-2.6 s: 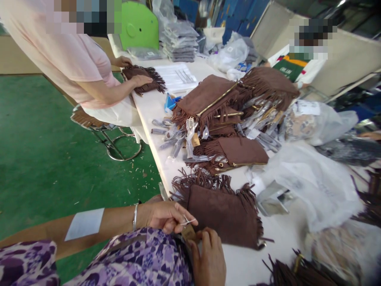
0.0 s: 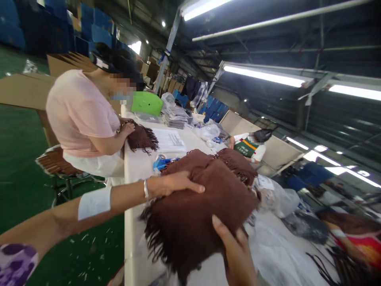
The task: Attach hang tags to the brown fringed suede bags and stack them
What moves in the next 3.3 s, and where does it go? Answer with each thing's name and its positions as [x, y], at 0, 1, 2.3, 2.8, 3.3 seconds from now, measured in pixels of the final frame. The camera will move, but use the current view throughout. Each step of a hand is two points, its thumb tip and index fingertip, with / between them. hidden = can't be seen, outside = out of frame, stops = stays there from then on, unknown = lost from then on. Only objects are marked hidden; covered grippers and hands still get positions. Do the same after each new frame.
brown fringed suede bag: [199, 213] [200, 165] [195, 165] stops
left hand: [204, 193]/[205, 192] [201, 170]/[200, 157] outside outside outside
right hand: [218, 208]/[215, 205] [189, 211]/[188, 209] unknown

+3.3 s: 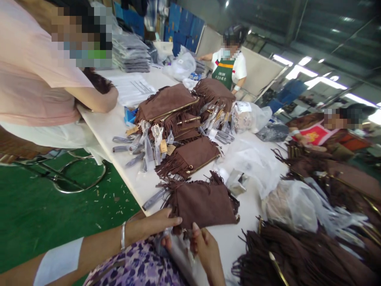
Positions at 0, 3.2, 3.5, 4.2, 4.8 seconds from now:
brown fringed suede bag: [201, 203] [218, 206] stops
kraft paper hang tag: hidden [352, 210] [304, 205] [205, 235] hidden
plastic-wrapped wrist strap: [180, 256] hidden hidden [144, 210] [144, 210]
right hand: [199, 225]/[197, 235] [375, 217]/[354, 210] [326, 210]/[309, 200] [216, 247]/[213, 235] [176, 232]/[176, 229]

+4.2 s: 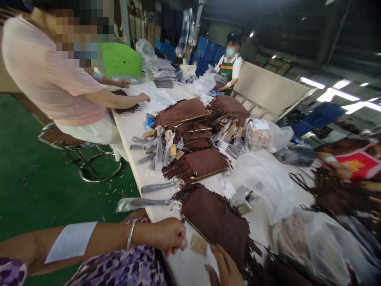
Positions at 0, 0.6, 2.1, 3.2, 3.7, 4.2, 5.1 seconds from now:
plastic-wrapped wrist strap: [145, 204] [145, 204] [124, 233] [125, 232] [126, 234] [129, 236] [135, 239]
left hand: [185, 248]/[182, 250] [166, 228]/[170, 227] [174, 215]/[175, 216] [176, 212]/[173, 216] [175, 215]/[174, 217] [173, 213]/[173, 214] [173, 209]/[176, 213]
right hand: [208, 261]/[208, 248] [170, 231]/[171, 230] [182, 213]/[179, 214] [183, 214]/[176, 214] [181, 211]/[178, 211] [179, 211]/[175, 211] [175, 223]/[176, 212]

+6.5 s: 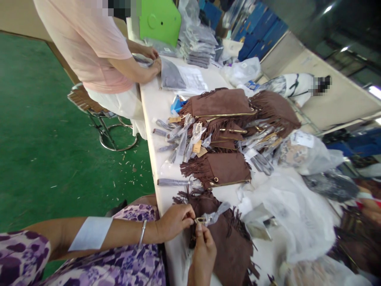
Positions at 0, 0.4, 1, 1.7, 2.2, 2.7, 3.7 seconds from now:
kraft paper hang tag: hidden hidden hidden [197, 244] [196, 242] [195, 235] [194, 231]
plastic-wrapped wrist strap: [217, 213] [215, 211] [207, 199] stops
left hand: [191, 222]/[194, 222] [193, 220]/[193, 223] [165, 216]/[165, 218] [157, 229]/[159, 230] [173, 222]/[167, 225] [166, 234]/[164, 234] [162, 232]/[160, 232]
right hand: [199, 225]/[195, 227] [198, 226]/[193, 227] [187, 233]/[188, 225] [173, 230]/[166, 234] [172, 232]/[164, 239] [169, 234]/[164, 236] [169, 232]/[162, 240]

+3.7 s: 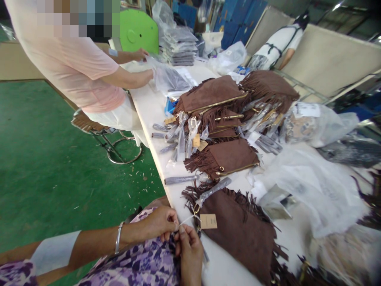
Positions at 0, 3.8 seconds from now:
brown fringed suede bag: [237, 230] [237, 67]
left hand: [177, 227]/[176, 229] [239, 64]/[242, 41]
right hand: [183, 226]/[178, 235] [241, 85]/[235, 88]

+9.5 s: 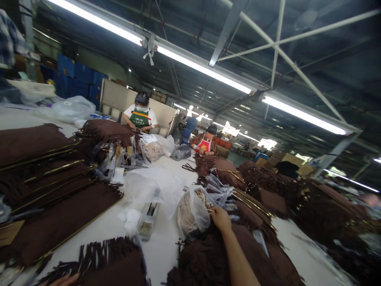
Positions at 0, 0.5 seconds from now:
right hand: [210, 210]/[212, 211] [223, 202]/[220, 199]

